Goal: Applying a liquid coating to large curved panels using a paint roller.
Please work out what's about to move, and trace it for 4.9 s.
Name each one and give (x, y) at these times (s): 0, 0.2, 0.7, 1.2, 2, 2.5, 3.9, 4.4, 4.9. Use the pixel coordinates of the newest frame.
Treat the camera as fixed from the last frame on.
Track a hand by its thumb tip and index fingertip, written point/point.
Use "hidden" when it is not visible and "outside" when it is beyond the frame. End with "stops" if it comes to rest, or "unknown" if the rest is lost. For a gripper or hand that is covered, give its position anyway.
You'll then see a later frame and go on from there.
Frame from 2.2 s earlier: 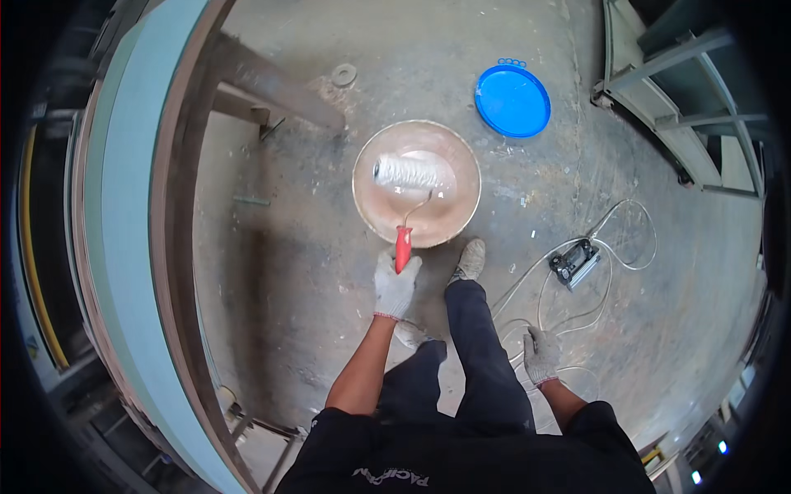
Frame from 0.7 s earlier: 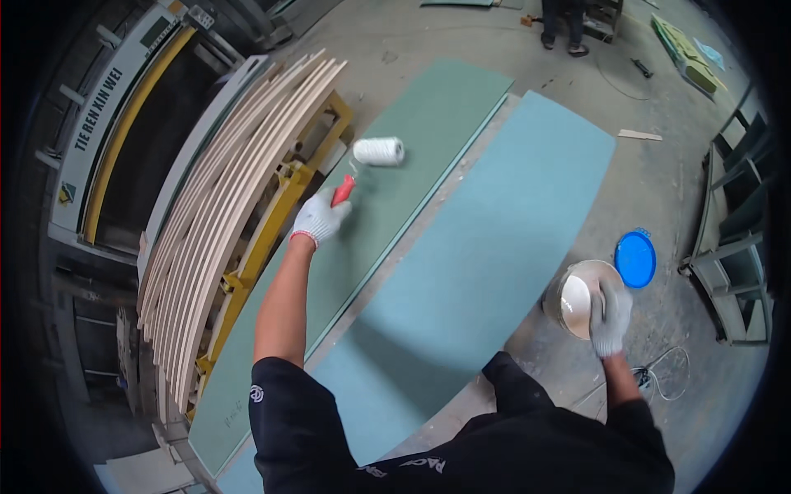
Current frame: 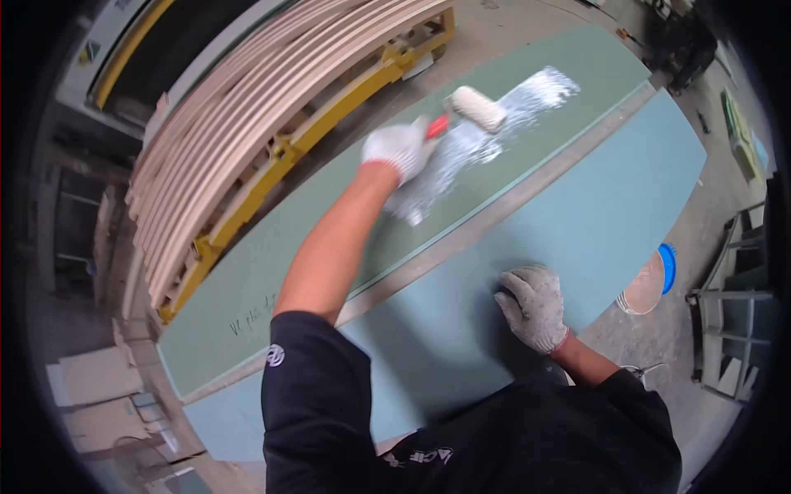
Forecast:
paint roller with red handle: (475, 111) (365, 190) (219, 305) (179, 363) (159, 329) (162, 334) (185, 361) (196, 354) (212, 351)
left hand: (433, 143)/(421, 134) (315, 231)/(311, 211) (206, 336)/(201, 322) (183, 393)/(178, 384) (169, 358)/(166, 354) (171, 361)/(170, 359) (175, 382)/(172, 369) (185, 361)/(181, 351) (190, 357)/(188, 341)
right hand: (507, 297)/(506, 278) (438, 347)/(439, 330) (277, 412)/(276, 407) (265, 385)/(267, 386) (271, 385)/(266, 382) (273, 389)/(266, 387) (277, 409)/(278, 406) (269, 408)/(272, 407) (262, 411)/(269, 413)

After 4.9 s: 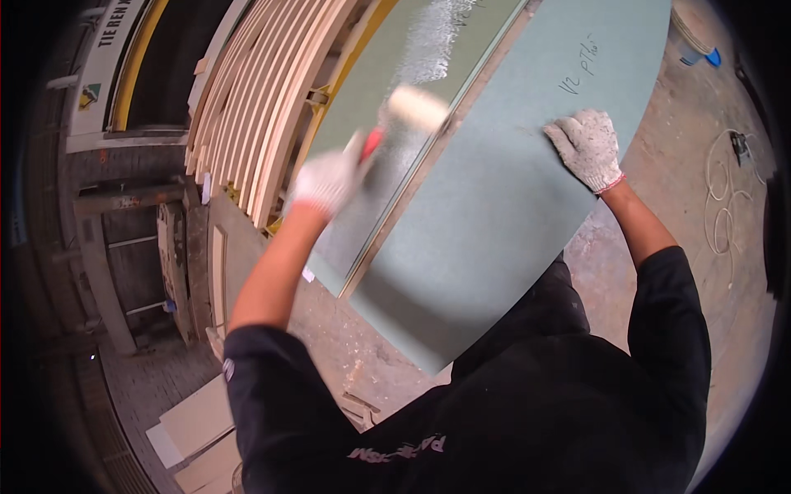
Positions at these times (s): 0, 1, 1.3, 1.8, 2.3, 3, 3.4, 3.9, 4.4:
paint roller with red handle: (415, 111) (439, 32) (319, 252) (380, 123) (317, 254) (334, 269) (339, 265) (328, 254) (297, 222)
left hand: (369, 157)/(356, 139) (397, 64)/(385, 56) (277, 293)/(274, 266) (334, 180)/(327, 154) (299, 319)/(285, 302) (337, 333)/(321, 320) (364, 326)/(346, 319) (356, 311)/(343, 309) (315, 274)/(306, 271)
right hand: (551, 130)/(560, 128) (548, 133)/(555, 130) (549, 132)/(556, 125) (559, 130)/(563, 122) (554, 127)/(558, 121) (556, 126)/(560, 118) (563, 131)/(566, 123) stops

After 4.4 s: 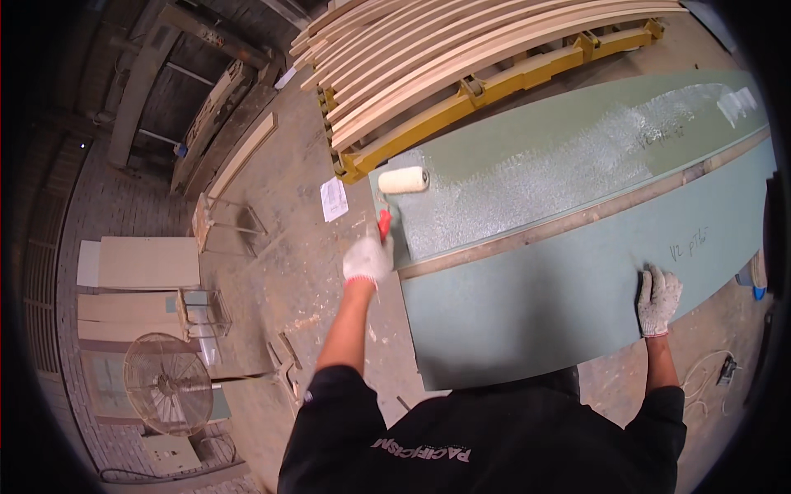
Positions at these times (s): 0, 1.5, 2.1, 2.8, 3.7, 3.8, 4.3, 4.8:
paint roller with red handle: (402, 183) (486, 128) (465, 176) (392, 250) (393, 171) (387, 155) (403, 255) (433, 201)
left hand: (386, 239)/(374, 229) (433, 158)/(424, 140) (405, 201)/(401, 178) (343, 290)/(338, 264) (383, 223)/(376, 213) (379, 204)/(371, 200) (378, 328)/(364, 300) (384, 247)/(382, 218)
right hand: (649, 273)/(653, 265) (643, 277)/(649, 267) (641, 288)/(645, 286) (647, 277)/(651, 264) stops

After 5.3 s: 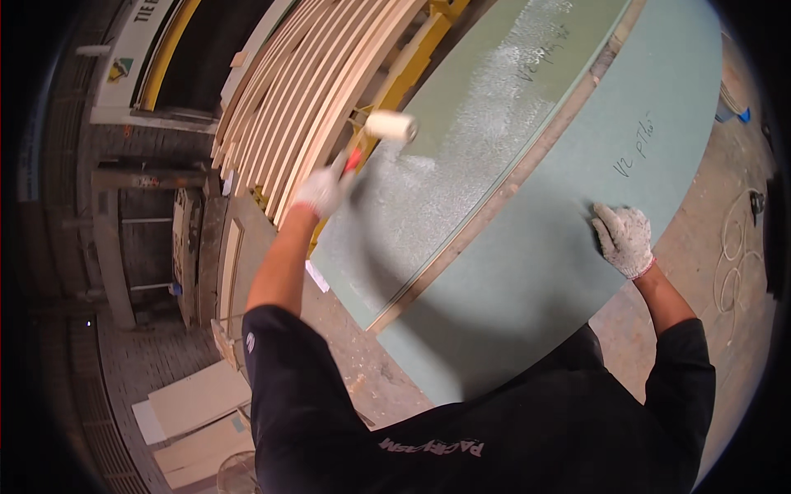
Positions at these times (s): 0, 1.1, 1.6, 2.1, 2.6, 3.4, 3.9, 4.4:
paint roller with red handle: (388, 127) (479, 17) (385, 182) (505, 13) (501, 6) (403, 203) (430, 147) (493, 31)
left hand: (354, 172)/(344, 152) (446, 41)/(432, 38) (337, 221)/(328, 200) (474, 39)/(460, 31) (469, 24)/(455, 15) (352, 247)/(342, 227) (385, 196)/(372, 172) (459, 73)/(438, 52)
right hand: (600, 221)/(599, 207) (595, 235)/(596, 218) (680, 146)/(684, 144) (679, 137)/(680, 134) (677, 136)/(677, 133) (668, 114)/(677, 124) (669, 111)/(677, 121) (659, 105)/(670, 117)

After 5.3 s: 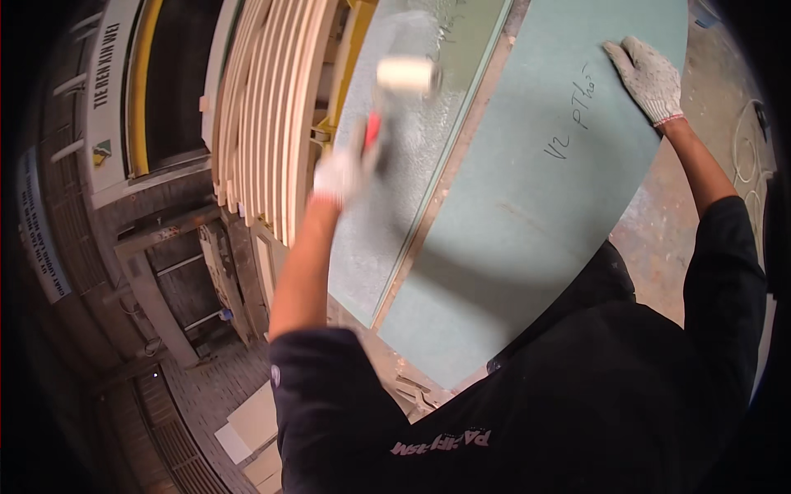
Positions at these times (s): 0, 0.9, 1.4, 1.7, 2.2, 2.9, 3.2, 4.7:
paint roller with red handle: (404, 75) (420, 126) (431, 115) outside (466, 28) (377, 255) (434, 2) (409, 11)
left hand: (375, 147)/(359, 122) (379, 197)/(369, 162) (387, 183)/(375, 145) outside (413, 78)/(404, 48) (341, 304)/(332, 275) (408, 53)/(385, 57) (370, 58)/(358, 43)
right hand: (610, 46)/(628, 56) (609, 45)/(628, 58) (607, 50)/(620, 55) (603, 53)/(614, 60) (615, 70)/(622, 76) (611, 57)/(619, 60) (611, 56)/(621, 61) (619, 65)/(619, 56)

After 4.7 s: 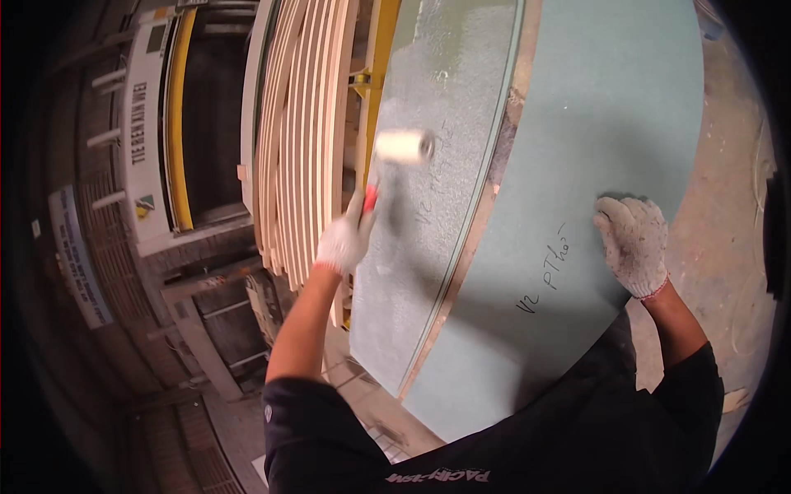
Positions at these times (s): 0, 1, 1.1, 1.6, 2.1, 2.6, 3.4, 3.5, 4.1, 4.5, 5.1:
paint roller with red handle: (402, 148) (427, 108) (419, 150) (435, 173) (454, 143) (368, 397) (391, 307) (388, 371) (369, 257) (381, 286) (354, 318)
left hand: (370, 212)/(359, 189) (402, 186)/(383, 162) (383, 205)/(370, 178) (400, 238)/(381, 205) (430, 210)/(417, 186) (364, 437)/(356, 430) (374, 355)/(363, 340) (378, 411)/(367, 399) (358, 304)/(349, 296) (369, 335)/(359, 320) (360, 357)/(353, 351)
right hand: (602, 217)/(604, 207) (605, 220)/(604, 203) (604, 220)/(602, 202) (596, 222)/(601, 217) (599, 203)/(608, 193) (598, 173)/(611, 157) (603, 175)/(614, 158) (596, 170)/(607, 152) (608, 177)/(620, 162) (613, 172)/(623, 154) (613, 164)/(618, 147)

